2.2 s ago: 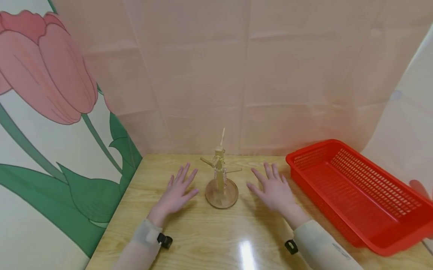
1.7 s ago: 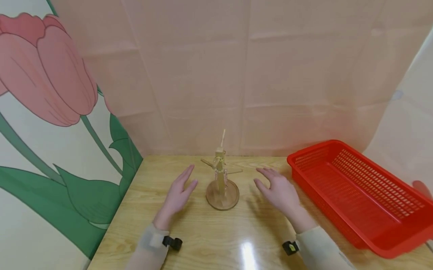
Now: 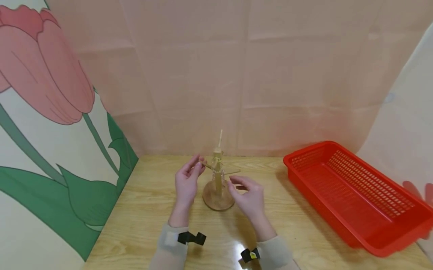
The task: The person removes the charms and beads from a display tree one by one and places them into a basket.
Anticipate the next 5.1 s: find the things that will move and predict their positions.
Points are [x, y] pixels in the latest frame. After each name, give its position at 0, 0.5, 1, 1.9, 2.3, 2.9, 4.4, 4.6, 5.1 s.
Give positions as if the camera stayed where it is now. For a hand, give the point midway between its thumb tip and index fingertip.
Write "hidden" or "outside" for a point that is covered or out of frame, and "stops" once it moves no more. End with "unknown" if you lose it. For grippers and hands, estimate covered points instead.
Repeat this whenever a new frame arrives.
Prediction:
pale pink bead bracelet with charm: [223, 178] [222, 179] [223, 179] [225, 179] [230, 178] [239, 175] [253, 171] [257, 170] [267, 170]
right hand: [237, 181] [229, 178] [231, 177] [234, 177] [239, 174] [249, 169] [265, 165] [269, 164] [279, 164]

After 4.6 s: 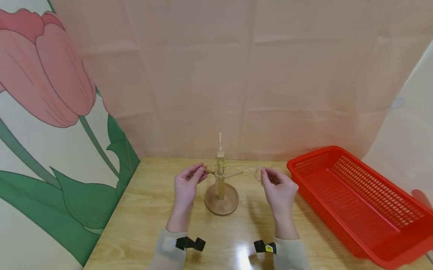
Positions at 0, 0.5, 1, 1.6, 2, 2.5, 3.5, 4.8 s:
pale pink bead bracelet with charm: [260, 175] [270, 175] [277, 174] [303, 161] [309, 159] [318, 167] [332, 173] [335, 194]
right hand: [271, 169] [283, 169] [291, 169] [320, 155] [323, 153] [330, 161] [344, 167] [345, 188]

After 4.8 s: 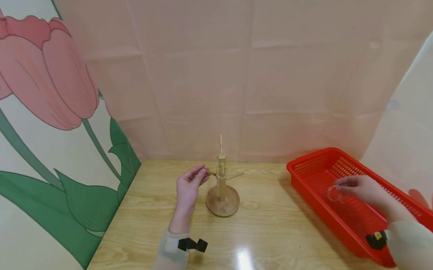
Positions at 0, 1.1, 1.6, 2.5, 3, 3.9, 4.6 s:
right hand: [344, 187] [348, 194] [351, 193] [353, 192] [350, 187] [343, 179] [297, 177]

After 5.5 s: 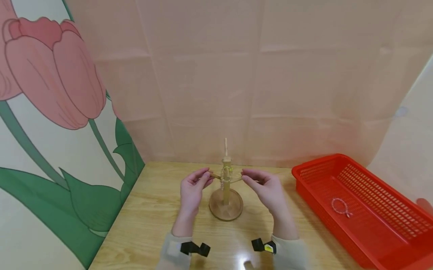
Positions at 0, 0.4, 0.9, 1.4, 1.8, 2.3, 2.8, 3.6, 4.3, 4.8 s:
right hand: [251, 175] [240, 173] [239, 171] [239, 171] [239, 172] [240, 172] [240, 172] [241, 174] stops

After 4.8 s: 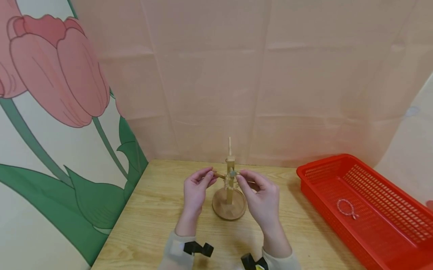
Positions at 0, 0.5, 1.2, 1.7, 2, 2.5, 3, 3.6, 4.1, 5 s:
yellow-gold bead bracelet: [231, 181] [231, 183] [232, 182] [236, 182] [238, 181] [244, 177] [253, 172] [261, 169] [268, 172] [285, 172]
right hand: [245, 176] [244, 177] [246, 177] [249, 176] [251, 175] [256, 173] [265, 168] [271, 165] [280, 166] [296, 167]

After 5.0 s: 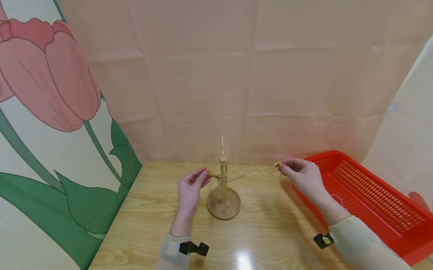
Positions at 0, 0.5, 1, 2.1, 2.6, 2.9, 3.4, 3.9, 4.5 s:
yellow-gold bead bracelet: [277, 170] [287, 171] [307, 169] [325, 175] [322, 184] [322, 190] [319, 193] stops
right hand: [288, 165] [300, 165] [321, 163] [335, 170] [331, 179] [331, 184] [328, 188] [330, 189] [333, 185]

